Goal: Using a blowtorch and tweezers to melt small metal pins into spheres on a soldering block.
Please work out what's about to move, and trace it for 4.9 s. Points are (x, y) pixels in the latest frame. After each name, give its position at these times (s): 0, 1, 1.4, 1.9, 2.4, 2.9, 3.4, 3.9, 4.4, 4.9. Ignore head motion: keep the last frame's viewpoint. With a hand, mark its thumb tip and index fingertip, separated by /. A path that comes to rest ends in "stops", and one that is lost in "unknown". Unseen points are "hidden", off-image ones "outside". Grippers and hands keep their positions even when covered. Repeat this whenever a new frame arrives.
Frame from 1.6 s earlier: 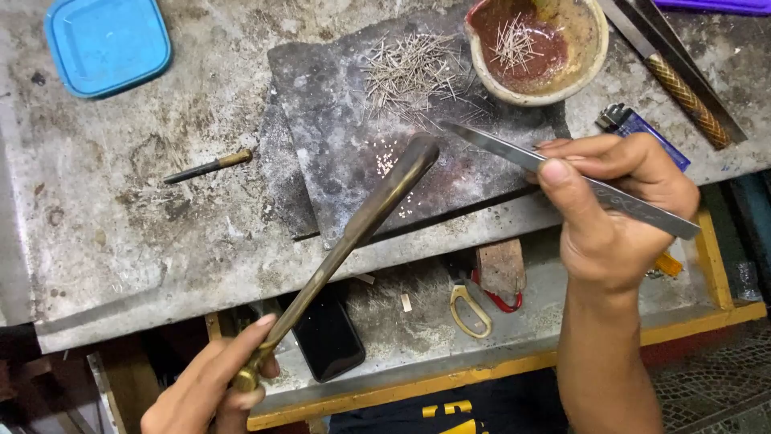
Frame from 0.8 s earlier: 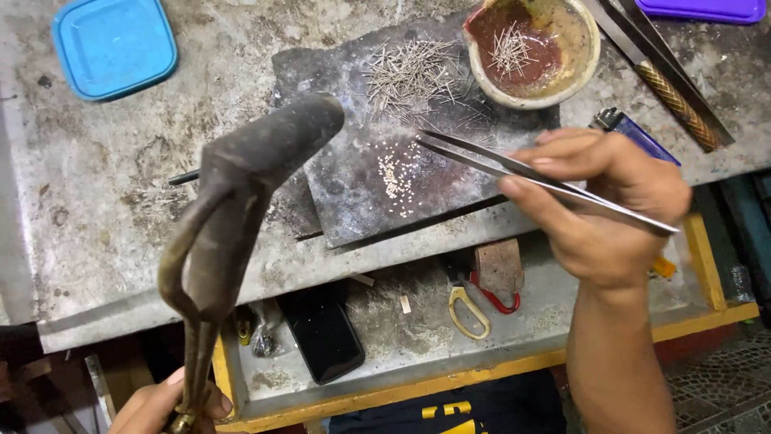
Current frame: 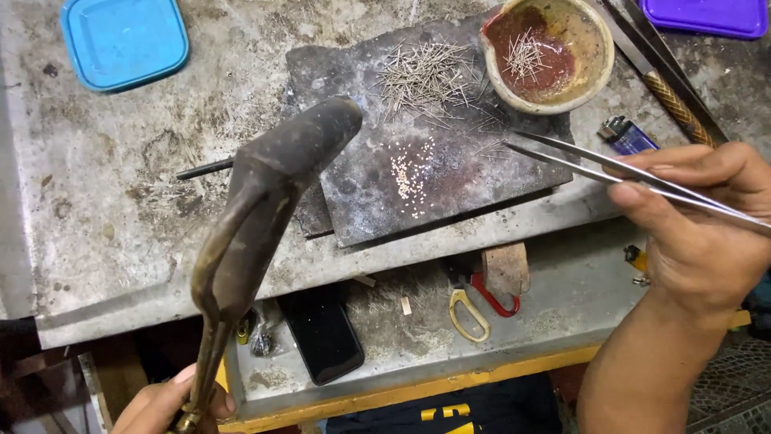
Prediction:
brass blowtorch: (247, 241) (279, 254) (346, 270) (370, 266) (362, 248) (367, 236) (367, 232) (368, 230) (359, 238) (299, 246)
long steel tweezers: (638, 183) (646, 126) (651, 183) (640, 224) (584, 177) (583, 172) (578, 171) (577, 173) (582, 172) (664, 115)
left hand: (199, 360)/(229, 416) (223, 421)/(231, 362) (254, 416)/(276, 339) (254, 407)/(297, 336) (274, 371)/(293, 310) (271, 342)/(301, 295) (279, 343)/(301, 294) (282, 338)/(302, 292) (270, 343)/(295, 299) (221, 398)/(237, 332)
right hand: (613, 183)/(671, 181) (598, 138)/(650, 125) (668, 184)/(690, 179) (647, 221)/(672, 216) (568, 156)/(592, 174) (566, 153)/(589, 169) (563, 150)/(586, 168) (561, 152)/(583, 170) (572, 153)/(595, 171) (657, 130)/(707, 113)

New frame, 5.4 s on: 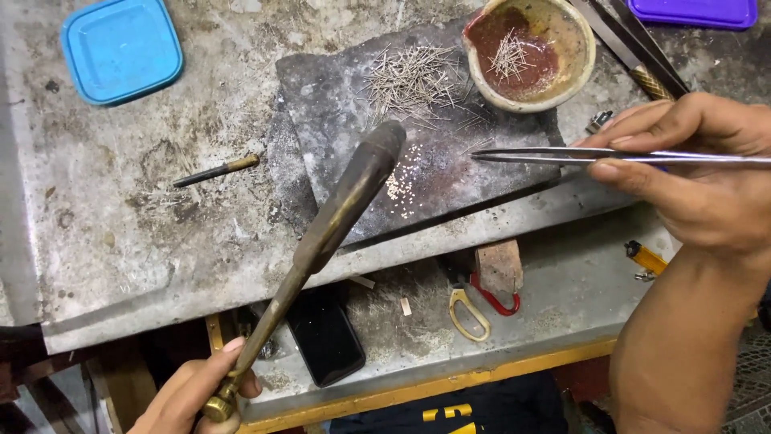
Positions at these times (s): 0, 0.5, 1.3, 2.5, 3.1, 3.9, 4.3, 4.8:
brass blowtorch: (308, 259) (363, 266) (349, 243) (353, 235) (301, 250) (289, 251) (292, 246) (337, 272)
long steel tweezers: (624, 157) (619, 202) (574, 163) (576, 164) (653, 118) (634, 154) (635, 144) (636, 169)
left hand: (221, 399)/(239, 336) (259, 381)/(289, 326) (266, 352)/(284, 303) (272, 350)/(288, 295) (233, 410)/(235, 336) (225, 415)/(227, 343) (229, 421)/(227, 342) (247, 410)/(275, 347)
right hand: (591, 168)/(631, 154) (619, 189)/(644, 193) (555, 146)/(578, 160) (558, 145)/(579, 160) (651, 108)/(682, 120) (611, 163)/(656, 149) (609, 149)/(656, 141) (660, 174)/(696, 153)

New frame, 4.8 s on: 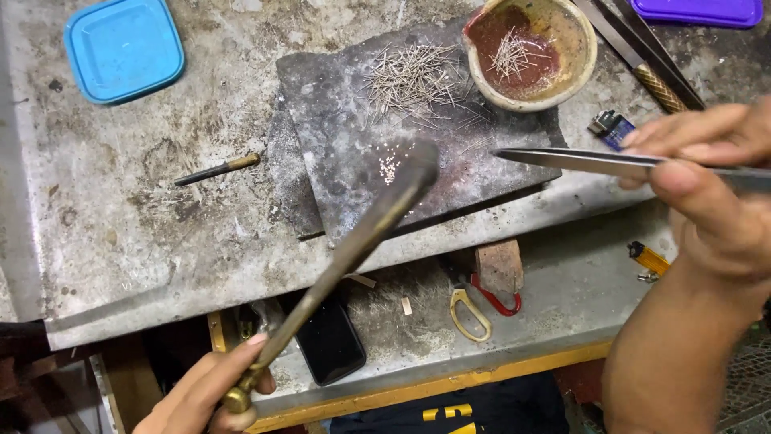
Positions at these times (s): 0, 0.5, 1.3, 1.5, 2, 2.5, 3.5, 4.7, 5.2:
brass blowtorch: (337, 270) (352, 264) (351, 240) (350, 238) (351, 235) (352, 235) (300, 244) (322, 262) (363, 260)
long steel tweezers: (638, 168) (618, 193) (569, 162) (567, 164) (568, 164) (568, 165) (651, 109) (600, 123) (601, 193)
left hand: (247, 407)/(275, 344) (251, 386)/(280, 332) (267, 348)/(285, 296) (269, 345)/(286, 295) (270, 337)/(289, 291) (273, 341)/(289, 291) (217, 395)/(228, 329) (231, 413)/(251, 345) (258, 368)/(289, 322)
right hand: (663, 172)/(698, 151) (619, 185)/(650, 183) (549, 145)/(578, 159) (548, 148)/(575, 161) (549, 147)/(575, 160) (549, 146)/(579, 161) (682, 125)/(710, 108) (576, 129)/(551, 125) (608, 187)/(642, 183)

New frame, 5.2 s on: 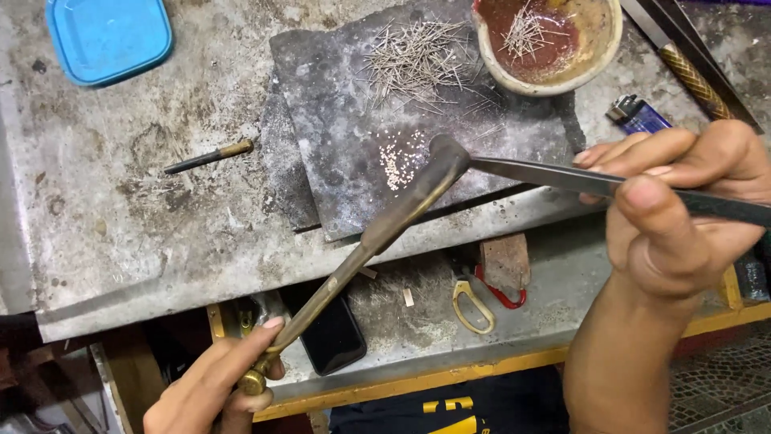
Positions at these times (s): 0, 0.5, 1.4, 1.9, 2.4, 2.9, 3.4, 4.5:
brass blowtorch: (360, 256) (340, 249) (342, 240) (341, 241) (344, 243) (269, 240) (282, 238) (327, 252)
long steel tweezers: (620, 188) (605, 151) (589, 153) (585, 154) (589, 153) (666, 88) (657, 108) (609, 173)
left hand: (248, 369)/(281, 321) (240, 374)/(265, 318) (251, 362)/(273, 303) (249, 359)/(272, 305) (248, 361)/(273, 308) (220, 411)/(220, 338) (214, 398)/(222, 330) (230, 375)/(259, 322)
right hand: (629, 181)/(667, 178) (590, 128)/(626, 149) (572, 130)/(608, 148) (564, 132)/(604, 148) (574, 130)/(610, 151) (671, 109)/(735, 83) (653, 129)/(656, 98) (614, 156)/(632, 177)

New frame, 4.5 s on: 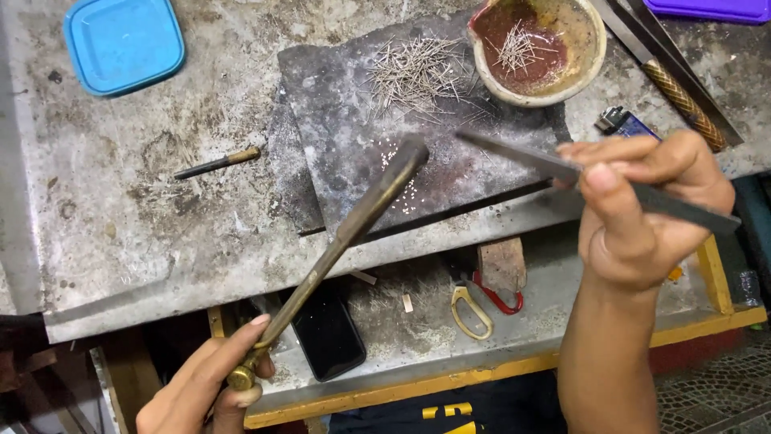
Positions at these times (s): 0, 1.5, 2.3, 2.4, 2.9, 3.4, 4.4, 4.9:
brass blowtorch: (333, 253) (346, 235) (313, 246) (305, 241) (302, 245) (340, 265) (345, 243) (345, 236)
long steel tweezers: (598, 178) (576, 157) (662, 105) (669, 96) (629, 224) (620, 238) (565, 162) (563, 162)
left hand: (239, 369)/(267, 319) (264, 347)/(281, 294) (228, 410)/(246, 327) (235, 411)/(238, 327) (230, 421)/(234, 333) (241, 380)/(270, 329) (259, 358)/(279, 303) (260, 356)/(276, 296)
right hand: (601, 162)/(618, 181) (561, 135)/(590, 155) (697, 111)/(726, 124) (673, 79)/(699, 101) (573, 194)/(623, 212) (609, 220)/(656, 233) (550, 142)/(579, 162) (546, 141)/(578, 163)

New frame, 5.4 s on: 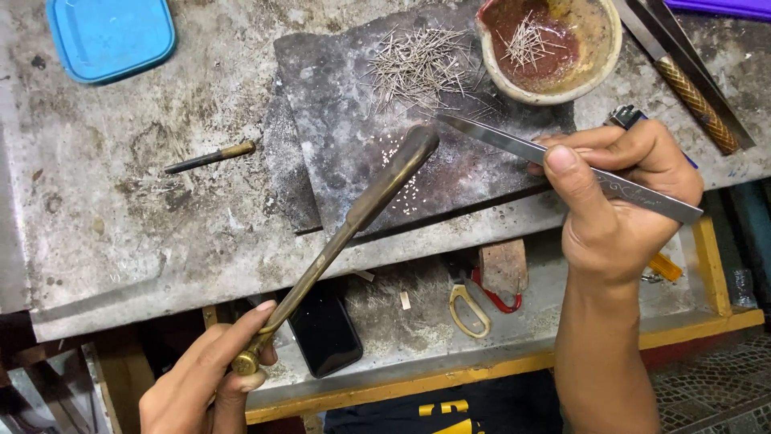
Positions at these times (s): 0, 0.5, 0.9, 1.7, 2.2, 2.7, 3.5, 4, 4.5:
brass blowtorch: (341, 239) (342, 241) (296, 245) (335, 264) (326, 259) (335, 248) (336, 245) (300, 244) (298, 250)
long steel tweezers: (569, 166) (573, 167) (668, 100) (655, 154) (604, 174) (583, 164) (579, 165) (669, 119) (657, 109)
left hand: (249, 356)/(272, 302) (245, 354)/(274, 307) (227, 422)/(229, 333) (219, 409)/(262, 339) (230, 385)/(259, 324) (244, 365)/(265, 311) (248, 368)/(267, 308) (223, 423)/(233, 330) (218, 427)/(230, 339)
right hand: (553, 144)/(589, 167) (558, 144)/(590, 167) (667, 93)/(708, 101) (663, 154)/(710, 140) (587, 154)/(626, 170) (567, 145)/(602, 163) (564, 148)/(599, 166) (668, 100)/(706, 117) (626, 124)/(686, 97)

